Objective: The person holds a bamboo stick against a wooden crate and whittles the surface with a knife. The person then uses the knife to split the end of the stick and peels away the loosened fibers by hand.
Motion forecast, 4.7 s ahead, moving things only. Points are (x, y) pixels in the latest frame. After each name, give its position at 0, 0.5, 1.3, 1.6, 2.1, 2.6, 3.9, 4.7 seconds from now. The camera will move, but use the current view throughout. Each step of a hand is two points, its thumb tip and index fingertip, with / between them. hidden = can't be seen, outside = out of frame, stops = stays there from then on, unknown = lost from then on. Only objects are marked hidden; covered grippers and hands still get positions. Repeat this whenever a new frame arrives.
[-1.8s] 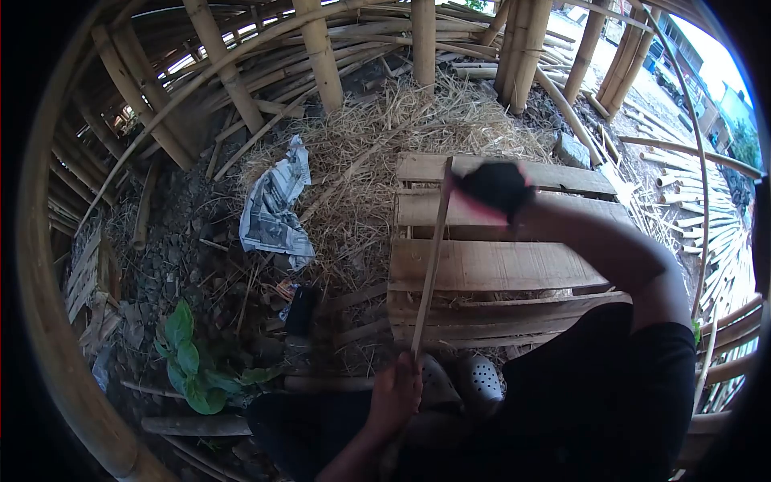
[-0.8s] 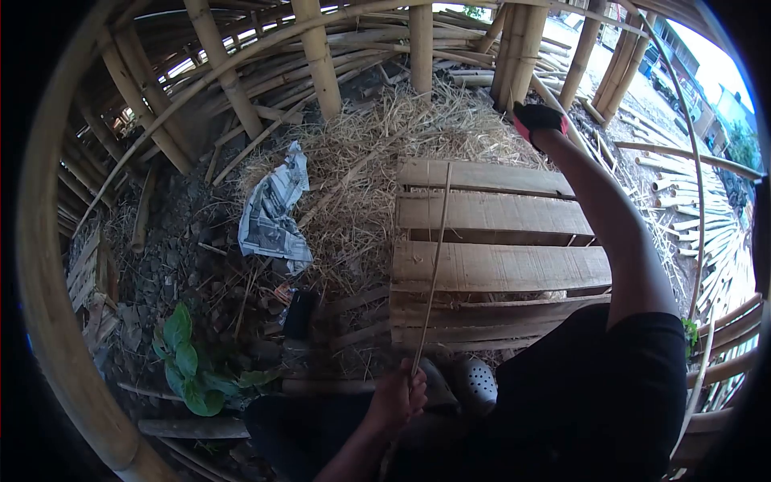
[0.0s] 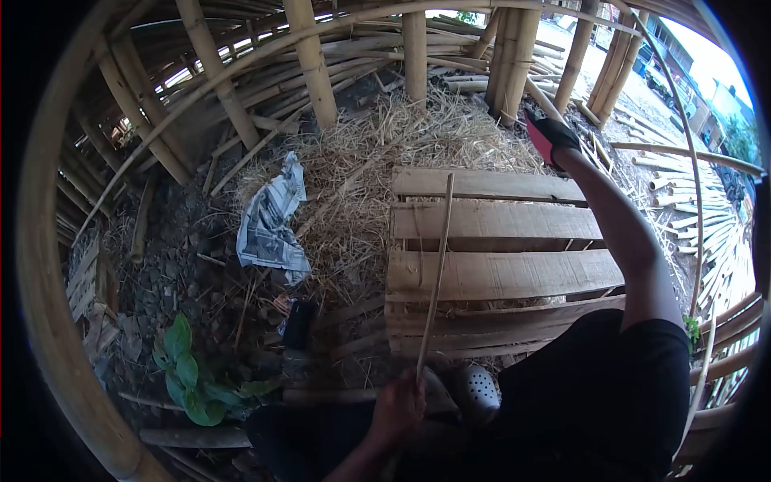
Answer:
metal-bladed knife: hidden (405, 322) (431, 220) (436, 246) (449, 202) (428, 173) (407, 217) (421, 236)
left hand: (422, 371)/(417, 389) (405, 358)/(419, 387) (411, 359)/(420, 386) (408, 359)/(420, 385) (411, 364)/(423, 379) (410, 364)/(422, 379) (413, 364)/(424, 375) (418, 368)/(425, 374)
right hand: (522, 113)/(534, 130) (424, 327)/(460, 305) (448, 216)/(483, 231) (448, 225)/(476, 242) (483, 200)/(460, 190) (452, 150)/(470, 182) (425, 192)/(440, 225) (439, 207)/(460, 239)

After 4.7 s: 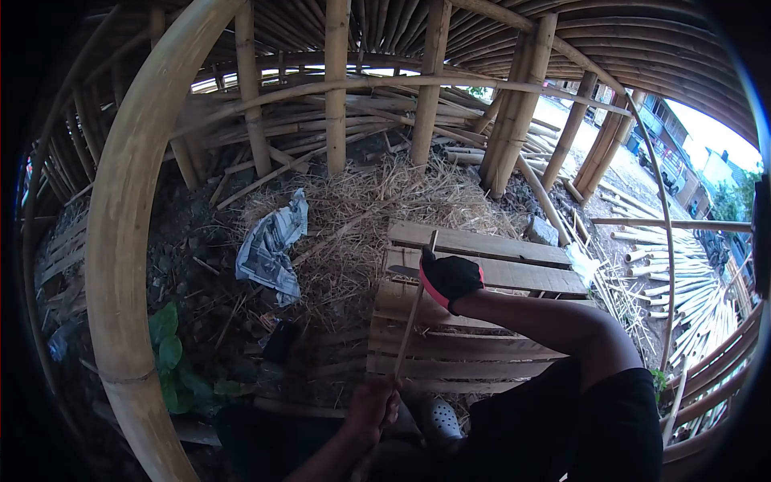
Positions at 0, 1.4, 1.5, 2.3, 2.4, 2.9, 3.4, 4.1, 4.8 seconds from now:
long thin bamboo stick: (406, 337) (405, 336) (405, 336) (403, 339) (404, 338) (406, 337) (399, 343) (400, 327) (384, 318)
metal-bladed knife: (408, 272) (409, 279) (403, 297) (397, 305) (403, 294) (404, 285) (381, 329) (402, 243) (386, 263)
left hand: (393, 378)/(398, 384) (397, 371)/(400, 377) (400, 369)/(402, 374) (395, 365)/(402, 373) (395, 365)/(403, 373) (395, 366)/(402, 372) (388, 365)/(398, 373) (383, 361)/(398, 379) (372, 354)/(388, 371)
right hand: (426, 250)/(439, 280) (424, 254)/(437, 276) (417, 266)/(432, 288) (409, 278)/(431, 303) (416, 263)/(436, 289) (417, 261)/(435, 283) (388, 316)/(417, 335) (417, 233)/(423, 255) (403, 266)/(414, 276)

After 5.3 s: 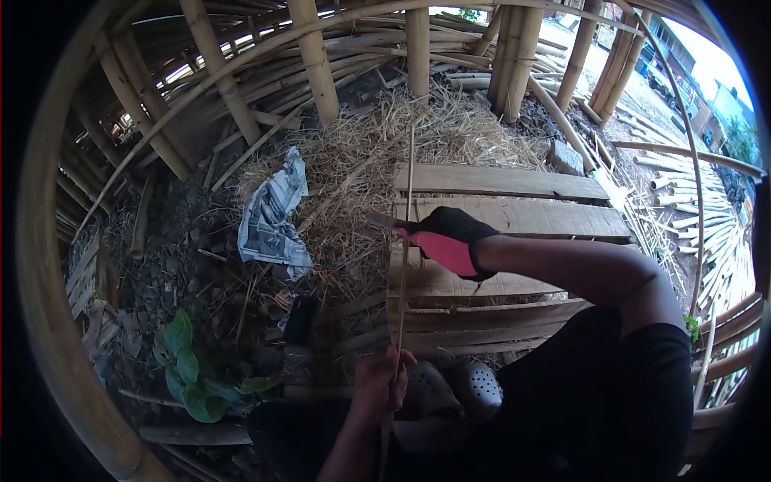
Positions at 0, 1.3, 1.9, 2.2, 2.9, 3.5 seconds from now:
long thin bamboo stick: (402, 295) (405, 285) (403, 284) (402, 288) (414, 280) (406, 286)
metal-bladed knife: (389, 223) (396, 199) (367, 295) (373, 273) (408, 212) (375, 259)
left hand: (394, 343)/(413, 361) (393, 346)/(411, 364) (392, 340)/(411, 359) (386, 338)/(404, 348) (390, 347)/(411, 364) (387, 346)/(406, 362)
right hand: (406, 227)/(426, 240) (418, 190)/(433, 227) (377, 293)/(422, 302) (387, 262)/(417, 278) (420, 202)/(441, 236) (387, 225)/(427, 248)

